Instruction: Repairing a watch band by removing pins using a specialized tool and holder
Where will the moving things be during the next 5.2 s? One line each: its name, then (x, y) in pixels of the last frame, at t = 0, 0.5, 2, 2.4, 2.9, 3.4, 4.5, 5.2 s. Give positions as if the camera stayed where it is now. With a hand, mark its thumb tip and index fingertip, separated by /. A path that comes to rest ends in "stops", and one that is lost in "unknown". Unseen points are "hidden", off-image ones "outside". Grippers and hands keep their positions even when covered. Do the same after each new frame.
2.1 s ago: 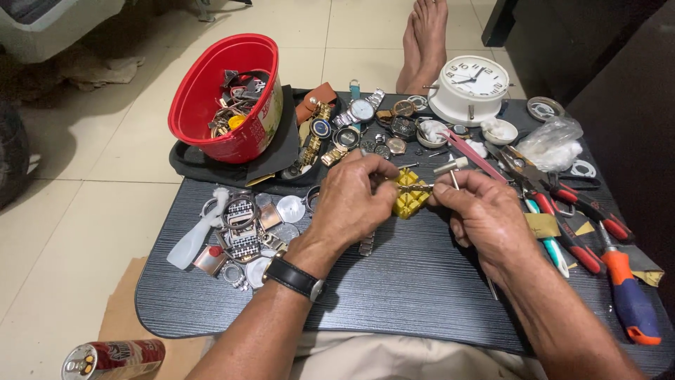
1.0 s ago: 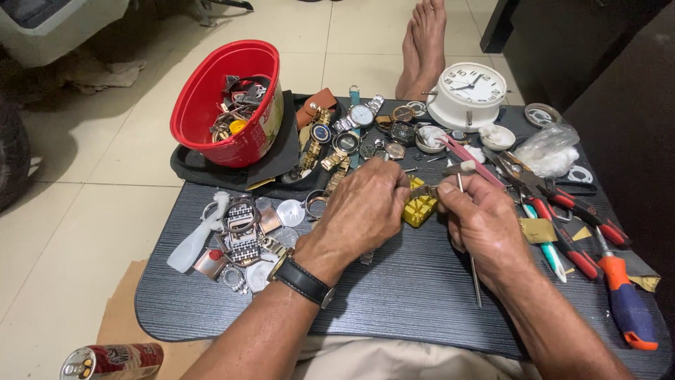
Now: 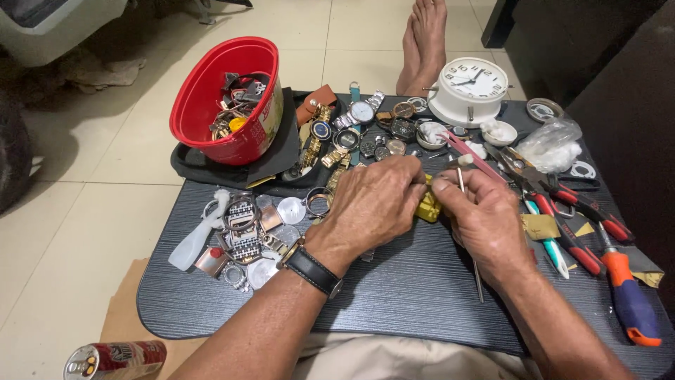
left hand: (417, 185)/(419, 187) (410, 178)/(415, 180) (405, 184)/(411, 184) (404, 185)/(410, 187) (405, 185)/(409, 186) (394, 167)/(411, 162) (405, 148)/(386, 109) (408, 141)/(411, 149)

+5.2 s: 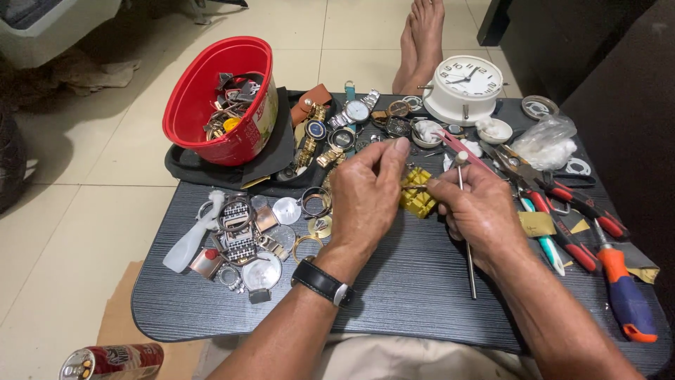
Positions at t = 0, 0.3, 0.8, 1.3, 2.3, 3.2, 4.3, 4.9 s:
small watchmaker's hammer: (466, 224) (467, 224) (466, 223) (466, 223) (465, 223) (483, 212) (489, 200) (485, 205)
yellow watch band holder block: (418, 193) (418, 193) (418, 193) (418, 193) (429, 198) (438, 193) stops
thin metal pin punch: (408, 163) (409, 162) (409, 161) (412, 162) (419, 164) (437, 163) hidden hidden
left hand: (401, 141)/(404, 149) (407, 154)/(411, 166) (411, 162)/(414, 168) (412, 160)/(416, 170) (424, 167)/(422, 165) (438, 173)/(434, 171) (441, 177)/(431, 182) (439, 177)/(428, 186)
right hand: (428, 183)/(436, 184) (432, 185)/(437, 183) (431, 186)/(437, 182) (430, 186)/(436, 181) (430, 188)/(435, 182) (464, 167)/(458, 166) (481, 154)/(481, 144) (467, 161)/(459, 164)

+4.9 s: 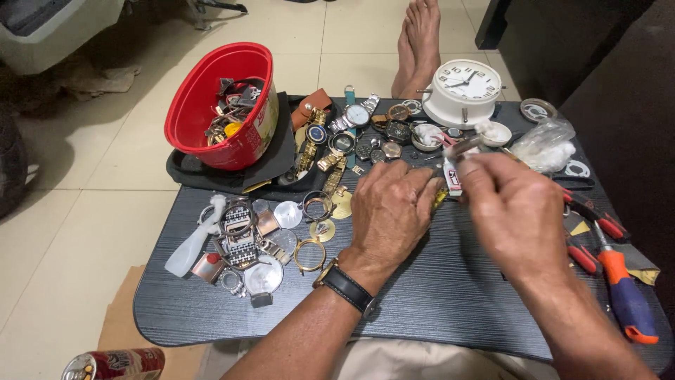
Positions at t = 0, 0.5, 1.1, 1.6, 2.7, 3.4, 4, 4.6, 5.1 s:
small watchmaker's hammer: (485, 208) (475, 224) (472, 226) (471, 230) (462, 224) (463, 221) (465, 221) (465, 222) (471, 221)
yellow watch band holder block: (439, 196) (431, 199) (421, 194) (421, 194) (422, 195) (424, 195) (426, 198) (429, 198) (441, 193)
thin metal pin punch: hidden (423, 167) (396, 171) (402, 171) (396, 169) (403, 169) (413, 169) (419, 168) hidden
left hand: (439, 180)/(428, 189) (427, 175)/(428, 174) (388, 179)/(400, 193) (389, 172)/(395, 174) (397, 172)/(401, 168) (404, 173)/(408, 168) (413, 173)/(419, 171) (417, 173)/(421, 169) (437, 177)/(437, 174)
right hand: (467, 164)/(459, 167) (460, 186)/(457, 173) (464, 195)/(464, 176) (463, 197)/(460, 177) (428, 184)/(446, 177) (430, 188)/(437, 181) (432, 186)/(437, 181) (432, 186)/(440, 180) (461, 185)/(460, 166)

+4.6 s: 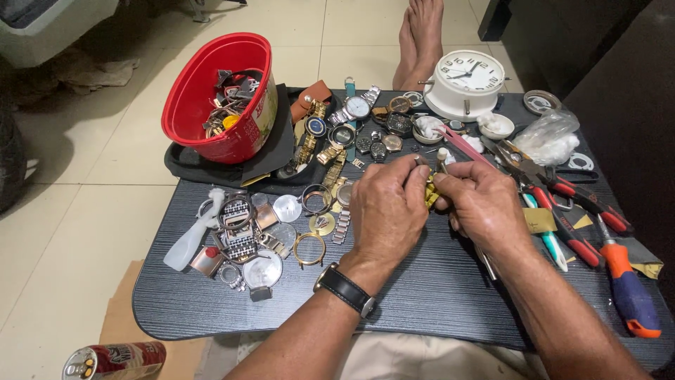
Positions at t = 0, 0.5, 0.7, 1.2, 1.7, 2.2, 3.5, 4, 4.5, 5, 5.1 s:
small watchmaker's hammer: (466, 215) (472, 214) (485, 208) (503, 194) (489, 204) (495, 197) (459, 202) (456, 196) (469, 202) (461, 207) (461, 208)
yellow watch band holder block: (429, 191) (441, 185) (442, 186) (440, 185) (440, 186) (441, 185) (431, 187) (433, 187) (435, 188) (432, 198) (432, 201)
left hand: (417, 165)/(422, 161) (438, 170)/(438, 166) (440, 177)/(438, 171) (439, 175)/(437, 169) (438, 176)/(436, 171) (436, 179)/(437, 173) (417, 180)/(424, 177) (420, 182)/(419, 180) (417, 174)/(426, 174) (425, 169)/(426, 166) (425, 168)/(427, 167)
right hand: (433, 178)/(441, 173) (463, 178)/(462, 158) (469, 179)/(472, 156) (487, 165)/(487, 147) (469, 183)/(469, 171) (483, 171)/(482, 152) (439, 163)/(438, 160) (428, 162)/(435, 164) (458, 158)/(454, 166) (434, 182)/(434, 171) (433, 180)/(430, 169)

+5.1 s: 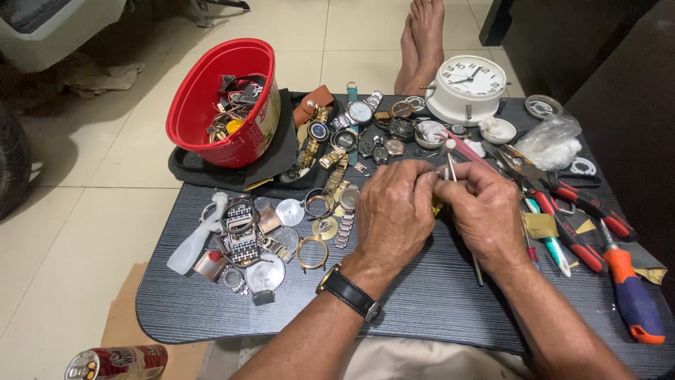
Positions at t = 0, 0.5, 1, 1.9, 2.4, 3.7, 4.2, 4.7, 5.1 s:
small watchmaker's hammer: (464, 212) (469, 212) (480, 205) (483, 215) (480, 216) (478, 218) (481, 220) (479, 219) (471, 213)
short metal watch band section: hidden (435, 180) (437, 182) (442, 185) (439, 186) (445, 188) (446, 188) (446, 186) hidden
left hand: (429, 172)/(430, 171) (431, 184)/(439, 163) (437, 173)/(437, 172) (434, 189)/(436, 181) (436, 192)/(436, 182) stops
right hand: (436, 185)/(434, 173) (445, 172)/(443, 180) (455, 158)/(454, 167) (461, 152)/(463, 167) (461, 156)/(464, 167) (464, 162)/(469, 172) (465, 162)/(470, 172) (463, 164)/(471, 171) (448, 165)/(460, 171)

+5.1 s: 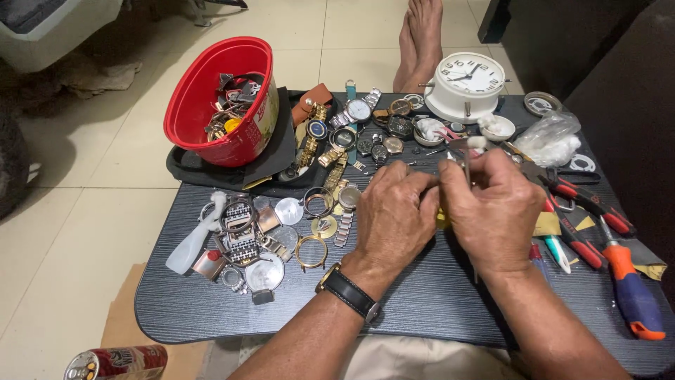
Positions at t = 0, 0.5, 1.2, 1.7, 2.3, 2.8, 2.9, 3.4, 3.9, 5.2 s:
small watchmaker's hammer: (471, 209) (475, 211) (493, 224) (469, 308) (443, 341) (443, 341) (443, 341) (470, 340) (489, 312) (510, 201)
yellow watch band holder block: (441, 215) (441, 215) (441, 215) (452, 204) (447, 203) (447, 203) (447, 203) (448, 200) (448, 200) (447, 193)
right hand: (448, 161)/(459, 168) (446, 165)/(458, 177) (445, 177)/(452, 178) (470, 202)/(461, 208) (432, 274)/(452, 268) (410, 299)/(436, 284) (415, 292)/(429, 276) (402, 308)/(424, 303) (443, 228)/(468, 258) (488, 169)/(493, 168)

